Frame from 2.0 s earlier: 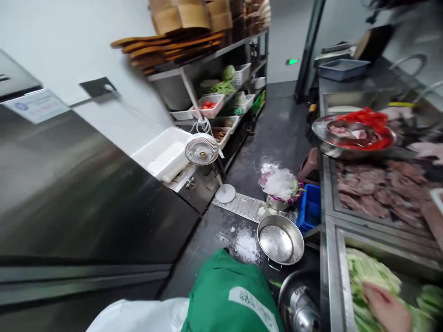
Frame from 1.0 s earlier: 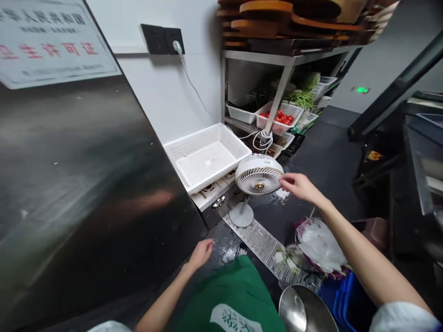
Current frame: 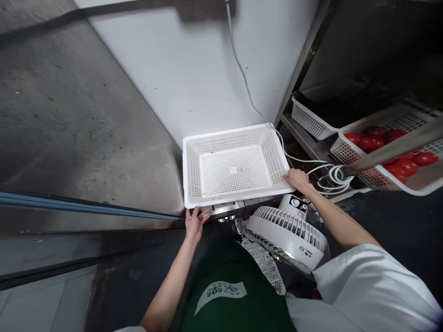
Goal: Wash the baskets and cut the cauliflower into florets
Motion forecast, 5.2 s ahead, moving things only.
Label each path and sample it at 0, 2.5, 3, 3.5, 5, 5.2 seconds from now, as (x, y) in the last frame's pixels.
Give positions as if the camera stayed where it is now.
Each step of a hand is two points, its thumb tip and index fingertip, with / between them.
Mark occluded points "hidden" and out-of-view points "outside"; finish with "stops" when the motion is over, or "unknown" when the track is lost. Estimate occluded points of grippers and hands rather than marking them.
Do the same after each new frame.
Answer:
white perforated plastic basket: (234, 166) (287, 163) (415, 228) outside hidden hidden
right hand: (284, 176)/(290, 176) outside outside outside outside outside

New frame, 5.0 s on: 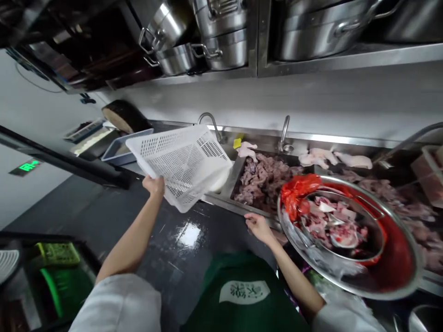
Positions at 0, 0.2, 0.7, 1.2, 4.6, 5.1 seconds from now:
white perforated plastic basket: (181, 164) (186, 172) (192, 168) (193, 165) (180, 151) (180, 149)
yellow and green sponge: (237, 142) (237, 142) (237, 142) (237, 142) (173, 153) (185, 176)
left hand: (162, 179)/(160, 176) (161, 180)/(157, 178) (170, 178)/(168, 178) (171, 175)/(171, 176) (165, 169)/(165, 171) (166, 169)/(166, 168)
right hand: (246, 222)/(242, 220) (234, 194)/(232, 193) (230, 153)/(231, 153) (221, 144)/(225, 142) (172, 157)/(173, 155) (188, 173)/(187, 177)

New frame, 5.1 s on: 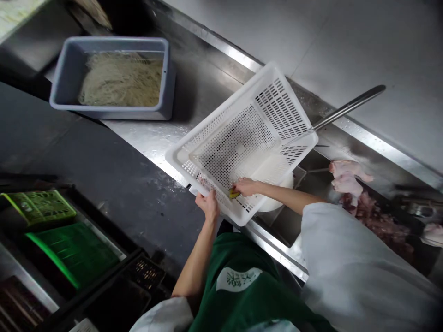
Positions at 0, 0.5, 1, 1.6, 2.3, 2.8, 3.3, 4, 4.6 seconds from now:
white perforated plastic basket: (242, 146) (238, 141) (248, 148) (223, 136) (233, 140) (239, 140) (264, 135) (277, 131) (267, 158)
yellow and green sponge: (234, 193) (233, 192) (251, 176) (285, 178) (293, 176) (299, 175) (270, 144) (265, 179) (272, 153)
left hand: (213, 190)/(209, 182) (215, 193)/(211, 199) (219, 199)/(216, 209) (213, 206)/(207, 210) (218, 176)/(198, 156) (223, 171)/(216, 156) (248, 185)/(245, 158) (250, 188)/(258, 158) (256, 196)/(247, 170)
right hand: (243, 192)/(237, 195) (243, 192)/(237, 190) (249, 183)/(247, 179) (290, 164)/(281, 169) (278, 137)/(279, 133) (292, 156)/(288, 160) (272, 151)/(268, 146) (270, 172)/(264, 167) (274, 160)/(269, 154)

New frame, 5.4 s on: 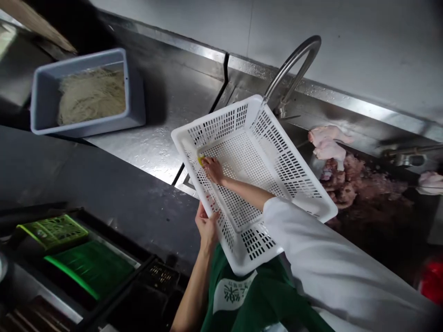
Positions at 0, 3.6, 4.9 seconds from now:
yellow and green sponge: (201, 160) (290, 217) hidden
right hand: (205, 167)/(200, 162) (270, 191)/(269, 189) outside

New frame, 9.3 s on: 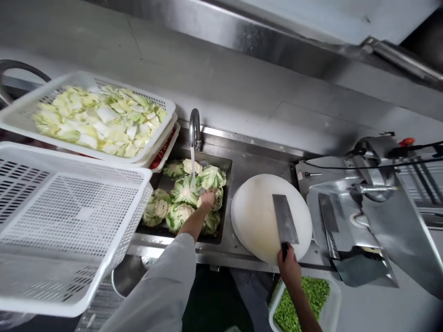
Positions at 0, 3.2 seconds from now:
cauliflower head: (212, 196) (189, 189)
left hand: (218, 200)/(216, 190) (190, 189)/(183, 190)
right hand: (281, 250)/(286, 245) (275, 252)/(281, 236)

